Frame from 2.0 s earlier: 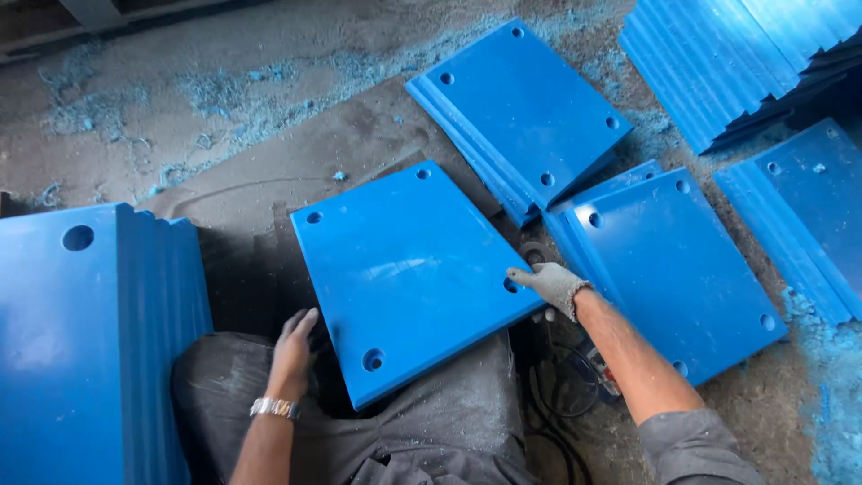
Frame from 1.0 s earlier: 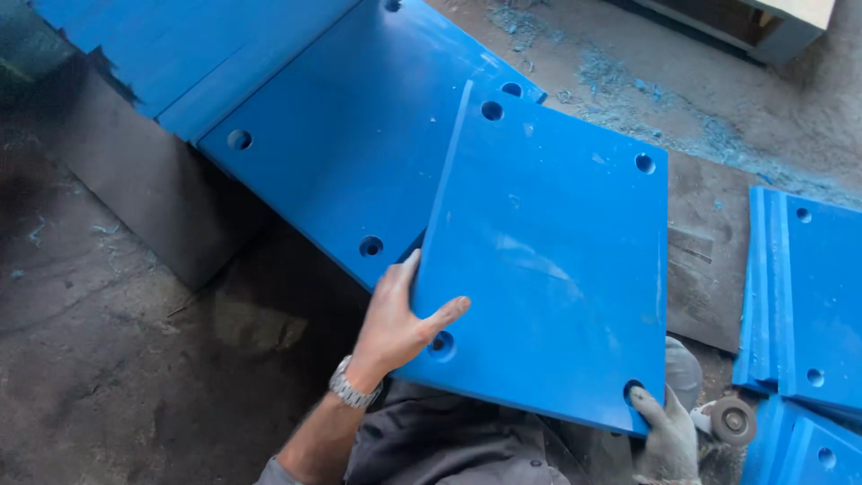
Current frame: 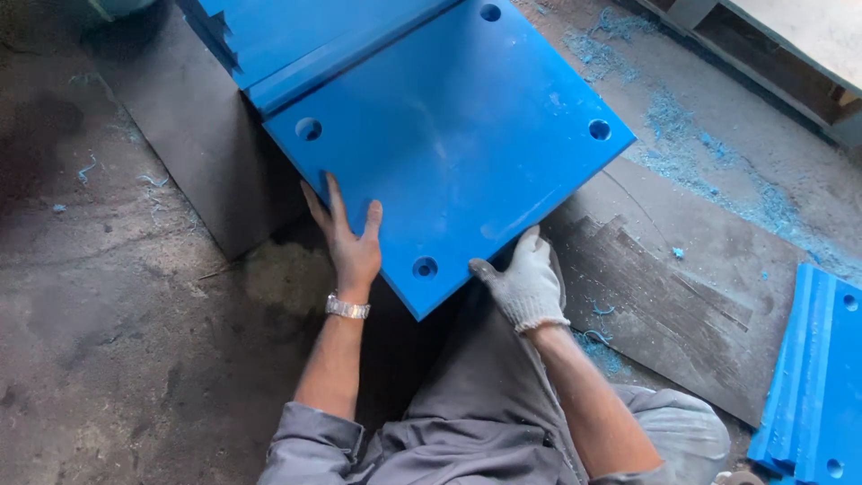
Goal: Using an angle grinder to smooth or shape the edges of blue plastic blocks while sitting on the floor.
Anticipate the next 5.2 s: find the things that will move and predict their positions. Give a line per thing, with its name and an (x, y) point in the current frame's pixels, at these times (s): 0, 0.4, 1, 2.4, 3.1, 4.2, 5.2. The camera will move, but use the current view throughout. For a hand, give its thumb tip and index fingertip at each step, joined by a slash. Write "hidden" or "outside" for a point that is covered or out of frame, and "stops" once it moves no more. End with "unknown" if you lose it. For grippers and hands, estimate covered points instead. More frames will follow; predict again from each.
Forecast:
blue plastic plate with corner holes: (447, 148) (415, 148) (437, 131) stops
blue plastic plate with corner holes: (847, 384) (847, 384) (847, 384) outside outside (764, 443) (804, 413)
left hand: (381, 205)/(327, 173) (369, 196)/(330, 158) (603, 332)/(607, 304) (694, 450)/(691, 430) (732, 442)/(720, 425) (631, 355)/(619, 341) (655, 323)/(656, 286)
right hand: (474, 265)/(544, 221) (455, 258)/(532, 226) (560, 342)/(574, 314) outside outside outside outside

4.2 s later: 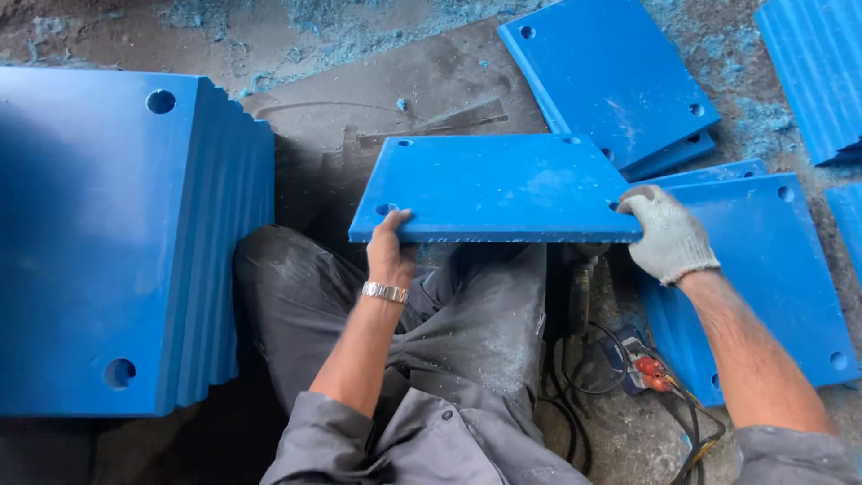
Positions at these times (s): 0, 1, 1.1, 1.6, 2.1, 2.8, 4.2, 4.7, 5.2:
blue plastic plate with corner holes: (496, 186) (458, 152) (464, 147) (462, 160) (474, 176) (469, 189) (480, 187) (477, 183) (474, 182)
angle grinder: (579, 286) (579, 286) (579, 286) (595, 269) (638, 271) (670, 267) (682, 224) (675, 225) (647, 224)
left hand: (405, 212)/(397, 209) (353, 190)/(309, 168) (349, 189)/(306, 170) (343, 197)/(310, 181) (369, 221)/(323, 199) (375, 234)/(331, 210) stops
right hand: (631, 235)/(622, 210) (605, 171)/(634, 160) (588, 229)/(619, 226) (570, 287)/(606, 289) (630, 309)/(611, 280) (659, 295)/(649, 264) (652, 245)/(666, 228) (639, 248)/(654, 230) (612, 252)/(628, 233)

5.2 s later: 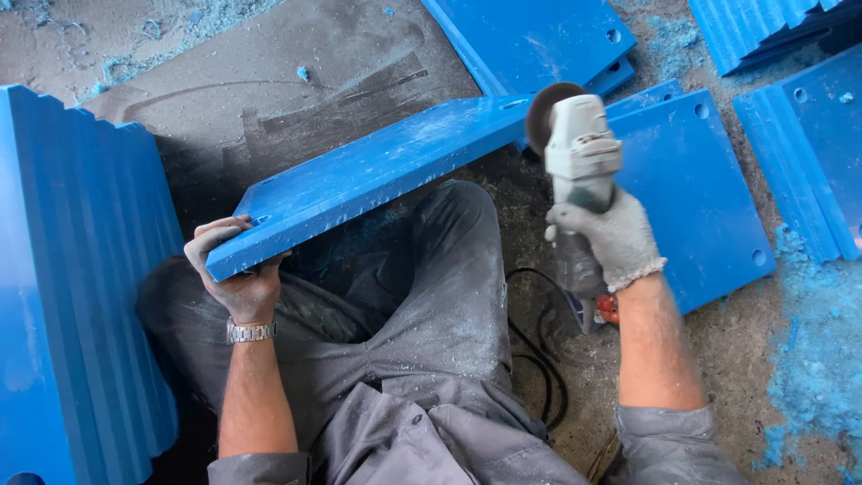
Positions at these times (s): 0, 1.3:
blue plastic plate with corner holes: (396, 170) (376, 177)
angle grinder: (579, 182) (456, 240)
right hand: (550, 216)/(563, 193) (438, 288)/(456, 241)

